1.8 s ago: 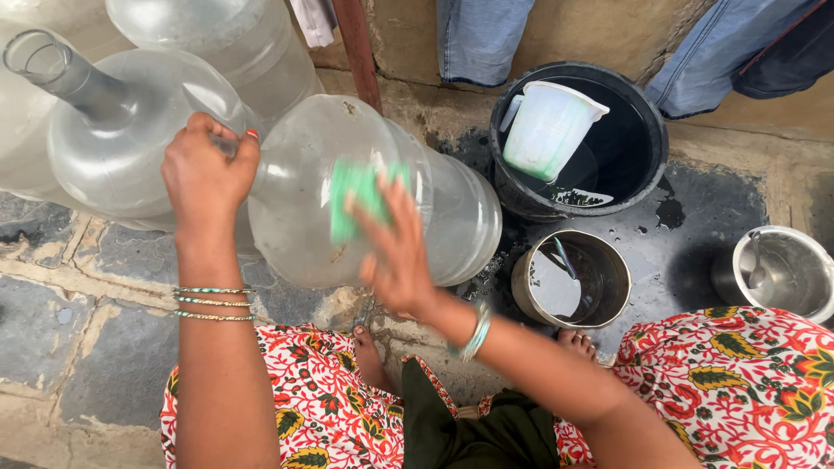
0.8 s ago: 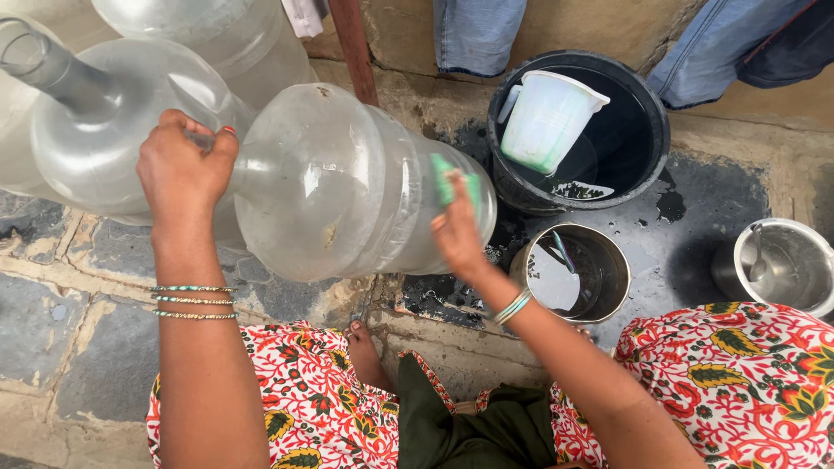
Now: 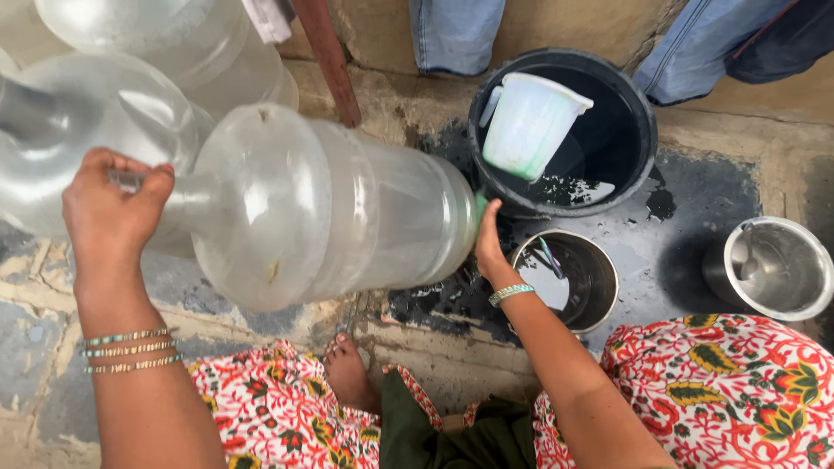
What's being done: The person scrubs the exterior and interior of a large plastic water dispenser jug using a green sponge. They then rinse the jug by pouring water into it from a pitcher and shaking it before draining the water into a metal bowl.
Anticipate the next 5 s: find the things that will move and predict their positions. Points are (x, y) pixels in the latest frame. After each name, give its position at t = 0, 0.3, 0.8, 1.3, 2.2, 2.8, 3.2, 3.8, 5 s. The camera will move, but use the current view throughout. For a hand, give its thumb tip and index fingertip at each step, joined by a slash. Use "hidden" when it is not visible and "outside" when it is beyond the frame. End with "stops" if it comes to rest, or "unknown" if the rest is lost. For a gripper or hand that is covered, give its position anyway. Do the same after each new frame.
large clear plastic water jug: (323, 211) (321, 215) (324, 217) (329, 207) (324, 200) (320, 184) (319, 183) (316, 189) (313, 200)
green scrubbing sponge: (477, 211) (478, 223) (462, 204) (376, 195) (453, 196) (373, 233) (423, 182) (454, 190) (348, 231)
left hand: (166, 172)/(137, 175) (151, 179)/(130, 188) (159, 164)/(131, 171) (181, 138)/(141, 150) (206, 158)/(174, 159) (183, 144)/(153, 141) (180, 145)/(146, 141) (176, 159)/(142, 160) (143, 154)/(115, 161)
right hand: (499, 193)/(472, 199) (501, 198)/(468, 213) (453, 211)/(465, 192) (349, 242)/(373, 185) (426, 214)/(455, 174) (349, 316)/(352, 244) (401, 234)/(424, 174) (428, 210)/(457, 168) (341, 295)/(349, 220)

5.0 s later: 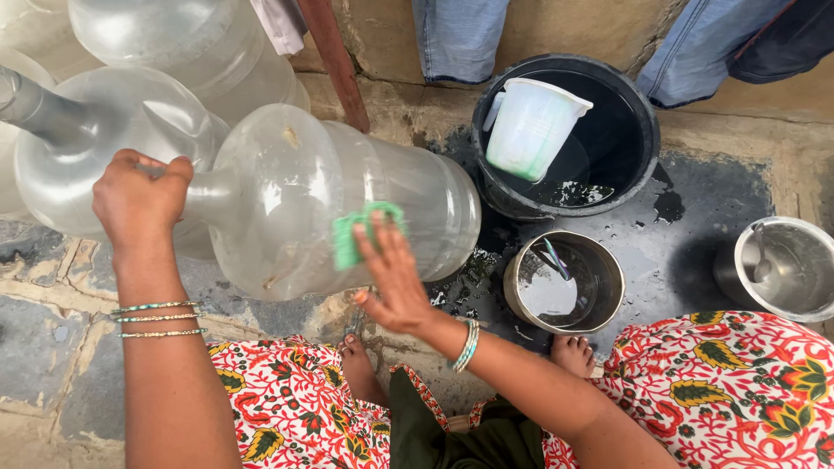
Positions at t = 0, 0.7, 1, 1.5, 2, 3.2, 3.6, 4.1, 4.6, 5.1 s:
large clear plastic water jug: (332, 206) (338, 211) (339, 213) (345, 209) (342, 211) (349, 206) (345, 207) (353, 202) (354, 208) (336, 217)
green scrubbing sponge: (365, 232) (485, 231) (478, 195) (394, 223) (474, 196) (413, 209) (344, 139) (361, 229) (303, 251) (301, 150)
left hand: (182, 165)/(158, 171) (182, 173)/(155, 182) (187, 180)/(159, 190) (195, 168)/(160, 184) (199, 167)/(174, 168) (206, 161)/(197, 159) (231, 149)/(219, 152) (236, 145)/(225, 149) (241, 156)/(227, 161) (256, 177)/(238, 162)
right hand: (358, 290)/(366, 223) (510, 203)/(472, 220) (472, 196)/(485, 185) (385, 253)/(396, 208) (487, 187)/(467, 172) (391, 253)/(408, 195) (346, 172)/(352, 110) (345, 278)/(368, 203) (298, 304)/(262, 275) (298, 153)/(297, 124)

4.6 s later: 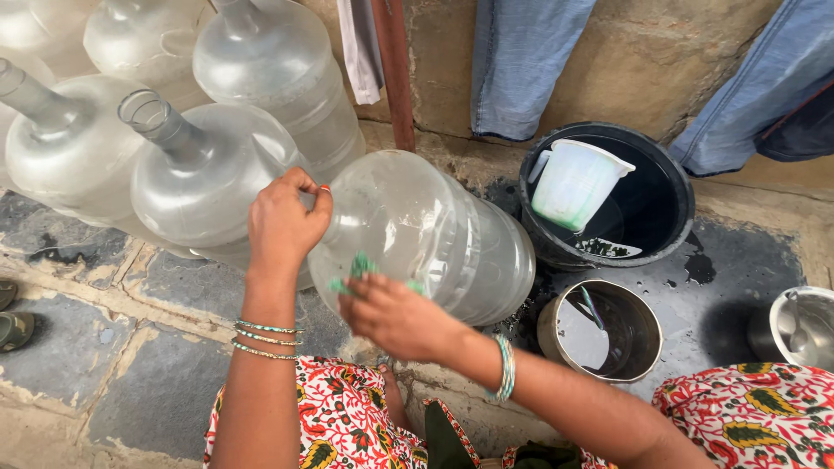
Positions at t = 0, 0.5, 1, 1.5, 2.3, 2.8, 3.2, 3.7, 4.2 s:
large clear plastic water jug: (414, 242) (406, 248) (408, 236) (389, 241) (381, 244) (384, 239) (396, 248) (393, 247) (400, 243)
green scrubbing sponge: (370, 276) (376, 188) (377, 281) (441, 247) (474, 249) (512, 296) (523, 281) (439, 215) (426, 212)
left hand: (326, 188)/(312, 191) (344, 207)/(330, 193) (336, 180)/(327, 181) (295, 187)/(285, 185) (280, 192)/(272, 191) (273, 193)/(270, 189) (296, 182)/(267, 192) (296, 190)/(262, 189) (323, 192)/(287, 180)
right hand: (359, 325)/(333, 294) (375, 190)/(374, 165) (350, 337)/(344, 280) (443, 255)/(450, 218) (471, 257)/(474, 226) (519, 274)/(500, 274) (538, 263)/(511, 263) (449, 246)/(441, 205) (415, 255)/(429, 200)

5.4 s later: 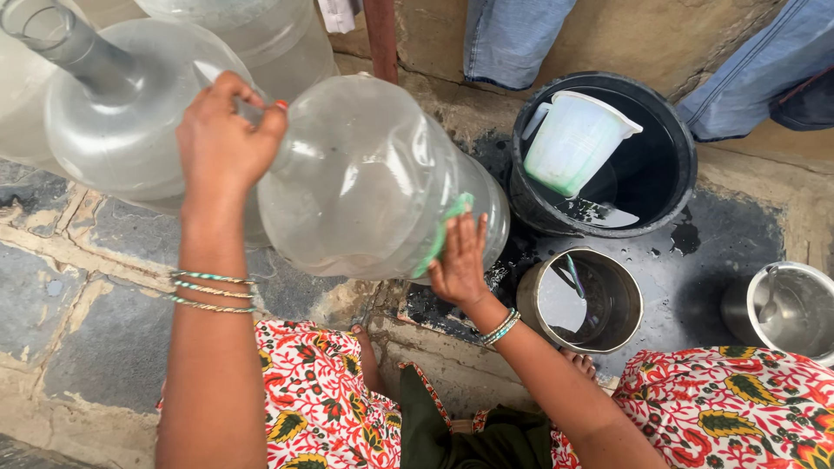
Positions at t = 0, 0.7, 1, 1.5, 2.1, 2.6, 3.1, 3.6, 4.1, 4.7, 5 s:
large clear plastic water jug: (373, 182) (378, 183) (373, 185) (380, 194) (382, 194) (364, 193) (372, 194) (393, 203) (392, 199) (406, 190) (416, 198)
green scrubbing sponge: (447, 231) (442, 180) (500, 208) (508, 240) (454, 174) (487, 212) (455, 202) (455, 170) (446, 177) (446, 116) (442, 108)
left hand: (276, 110)/(253, 107) (263, 108)/(239, 112) (266, 130)/(235, 115) (279, 103)/(249, 99) (268, 91)/(235, 107) (242, 88)/(214, 112) (268, 95)/(217, 114) (323, 140)/(309, 123) (320, 119)/(304, 113) (367, 150)/(341, 120) (395, 136)/(376, 123)
right hand: (428, 248)/(450, 203) (419, 216)/(443, 163) (505, 197)/(513, 180) (516, 214)/(485, 218) (459, 196)/(454, 166) (475, 229)/(488, 195) (444, 223)/(461, 191) (458, 197)/(458, 148) (425, 232)/(443, 174) (427, 165)/(419, 123) (415, 169)/(416, 117)

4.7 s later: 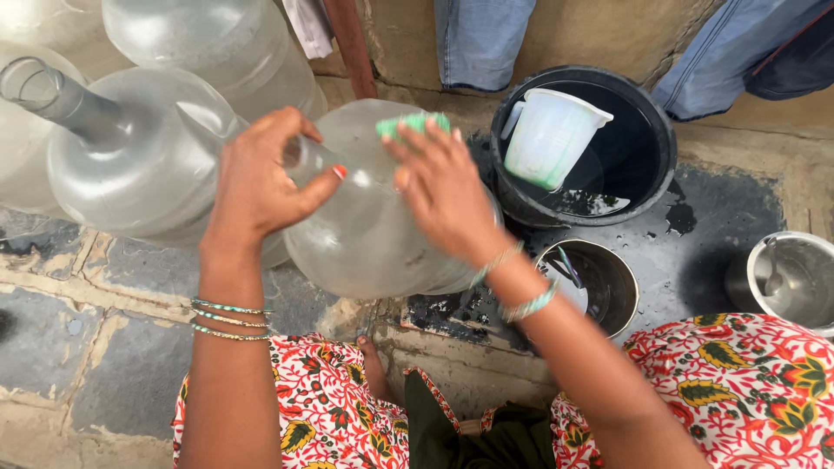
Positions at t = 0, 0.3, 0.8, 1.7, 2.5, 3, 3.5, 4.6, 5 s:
large clear plastic water jug: (380, 202) (388, 209) (396, 199) (362, 192) (361, 193) (356, 196) (351, 188) (376, 187) (389, 192)
green scrubbing sponge: (412, 128) (406, 120) (315, 222) (477, 187) (489, 203) (493, 209) (560, 232) (502, 200) (410, 186)
left hand: (338, 169)/(310, 143) (360, 154)/(341, 143) (346, 146)/(328, 138) (266, 143)/(255, 134) (250, 145)/(240, 138) (260, 143)/(256, 129) (261, 140)/(260, 127) (334, 132)/(303, 135) (382, 146)/(351, 133)
right hand: (399, 176)/(388, 137) (388, 182)/(384, 132) (309, 292)/(299, 238) (481, 203)/(481, 182) (497, 201)/(493, 188) (491, 212)/(494, 205) (544, 237)/(556, 225) (514, 197)/(509, 183) (416, 241)/(413, 198)

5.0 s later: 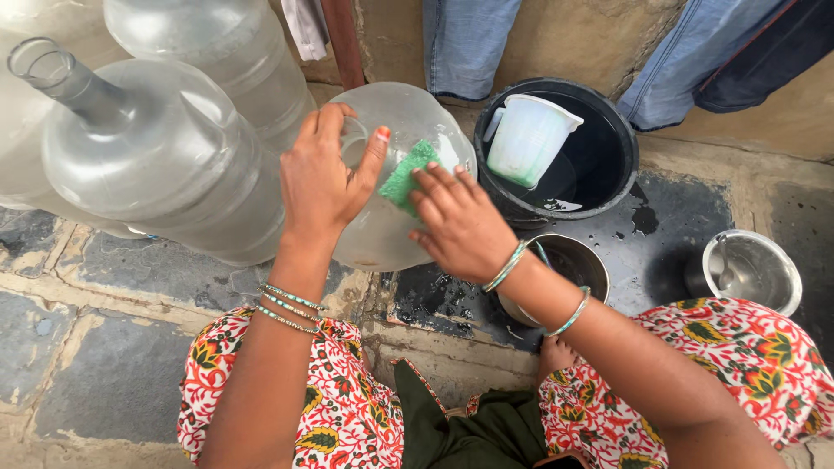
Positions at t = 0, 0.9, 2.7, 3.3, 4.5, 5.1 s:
large clear plastic water jug: (388, 180) (405, 189) (403, 187) (403, 188) (394, 213) (396, 224)
green scrubbing sponge: (409, 176) (476, 160) (455, 172) (446, 184) (411, 176) (447, 143)
left hand: (384, 131)/(351, 117) (427, 192)/(420, 150) (421, 184)/(411, 142) (420, 184)/(410, 144) (382, 244)/(387, 204) (385, 271)/(393, 241)
right hand: (413, 233)/(412, 188) (437, 241)/(441, 166) (455, 204)/(466, 147) (446, 216)/(442, 167) (421, 212)/(405, 164) (452, 161)/(450, 139)

